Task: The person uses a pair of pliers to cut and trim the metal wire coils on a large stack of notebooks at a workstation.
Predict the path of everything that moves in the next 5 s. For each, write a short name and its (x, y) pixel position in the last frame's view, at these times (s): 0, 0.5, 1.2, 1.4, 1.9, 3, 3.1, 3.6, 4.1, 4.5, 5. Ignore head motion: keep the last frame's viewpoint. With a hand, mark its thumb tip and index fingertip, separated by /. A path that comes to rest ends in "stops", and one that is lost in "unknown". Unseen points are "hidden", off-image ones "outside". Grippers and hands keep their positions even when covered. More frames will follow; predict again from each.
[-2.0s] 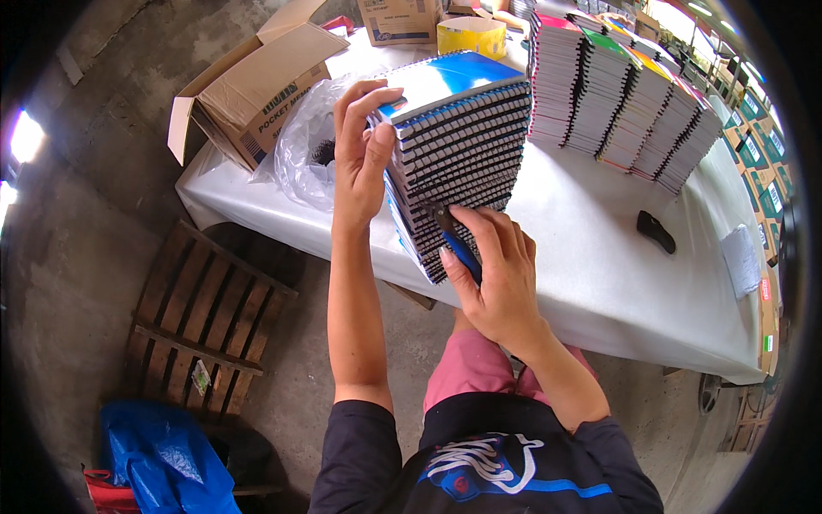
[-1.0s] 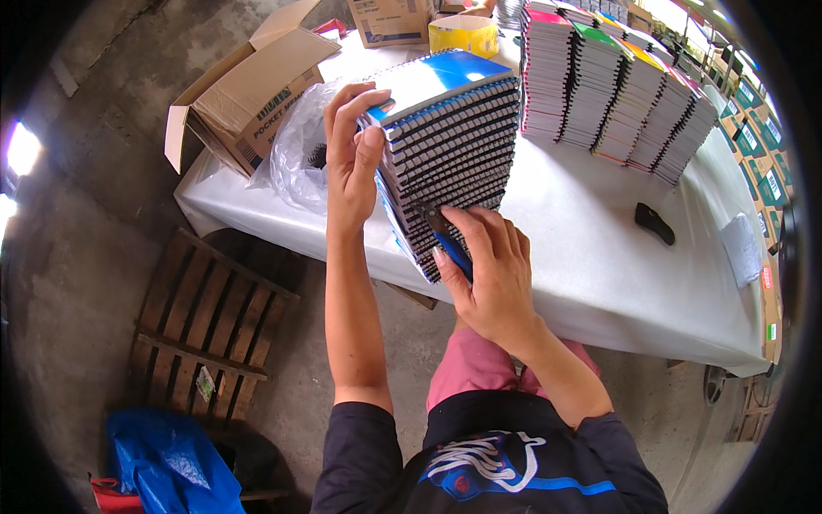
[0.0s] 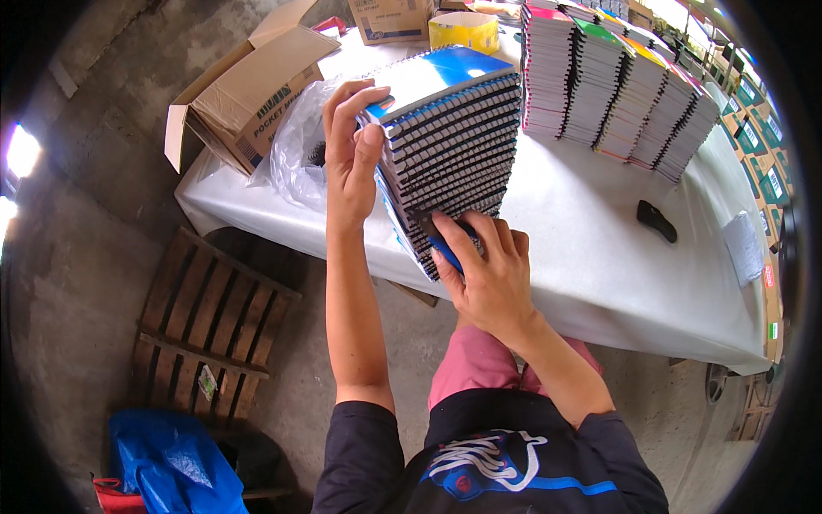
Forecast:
blue-handled pliers: (441, 244) (437, 263) (440, 253) (441, 256) (439, 270) (444, 274) (440, 273) (450, 277) (446, 288) (447, 280) (455, 283)
left hand: (373, 125)/(385, 92) (374, 128)/(385, 95) (370, 125)/(381, 94) (372, 128)/(384, 93) (371, 127)/(386, 93) (368, 124)/(382, 90) (366, 125)/(381, 90) (370, 124)/(383, 86) (361, 125)/(373, 86) (357, 111)/(371, 76) (350, 115)/(364, 81)
right hand: (441, 257)/(439, 219) (441, 256)/(430, 242) (437, 263)/(436, 230) (444, 258)/(435, 243) (435, 277)/(438, 245) (439, 281)/(444, 243) (436, 280)/(439, 245) (441, 282)/(445, 248) (439, 289)/(440, 258) (442, 286)/(445, 254) (447, 289)/(451, 256)

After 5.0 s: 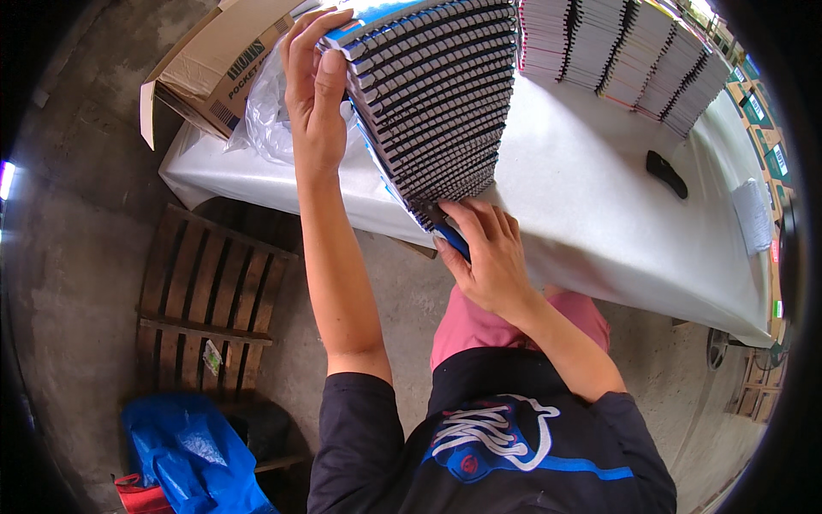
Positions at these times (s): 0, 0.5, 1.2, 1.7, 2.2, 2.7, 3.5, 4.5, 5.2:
blue-handled pliers: (451, 235) (446, 239) (443, 253) (441, 242) (447, 244) (438, 249) (449, 248) stops
left hand: (314, 52)/(330, 16) (309, 50)/(326, 16) (283, 50)/(316, 11) (289, 52)/(320, 11) unknown
right hand: (442, 242)/(445, 205) (436, 250)/(436, 221) (436, 248)/(433, 227) (435, 251)/(436, 217) (442, 256)/(447, 220) (427, 258)/(426, 233) (438, 260)/(444, 229) (448, 260)/(451, 227) (447, 268)/(452, 235)

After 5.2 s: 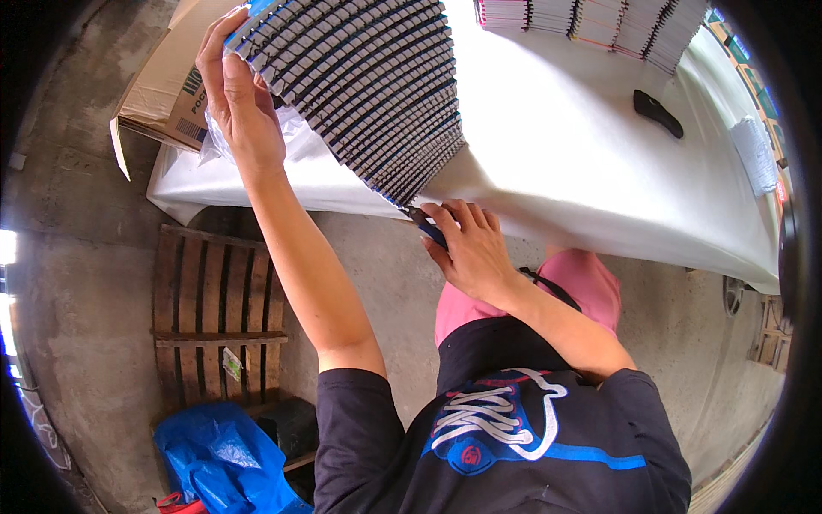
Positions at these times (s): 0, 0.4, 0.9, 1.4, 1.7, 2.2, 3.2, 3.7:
blue-handled pliers: (429, 227) (429, 226) (433, 230) (434, 228) (437, 228) (433, 227) (666, 115) hidden
left hand: (211, 64)/(227, 24) (212, 62)/(224, 23) (210, 65)/(228, 23) (208, 61)/(226, 22) (208, 61)/(223, 24) (205, 61)/(223, 22) (217, 173)/(206, 65) (386, 205)/(379, 145)
right hand: (431, 242)/(431, 207) (424, 244)/(424, 221) (436, 242)/(434, 207) (430, 239)/(431, 221) (435, 241)/(436, 214) (436, 239)/(434, 214) (656, 119)/(669, 103) (644, 133)/(676, 123)

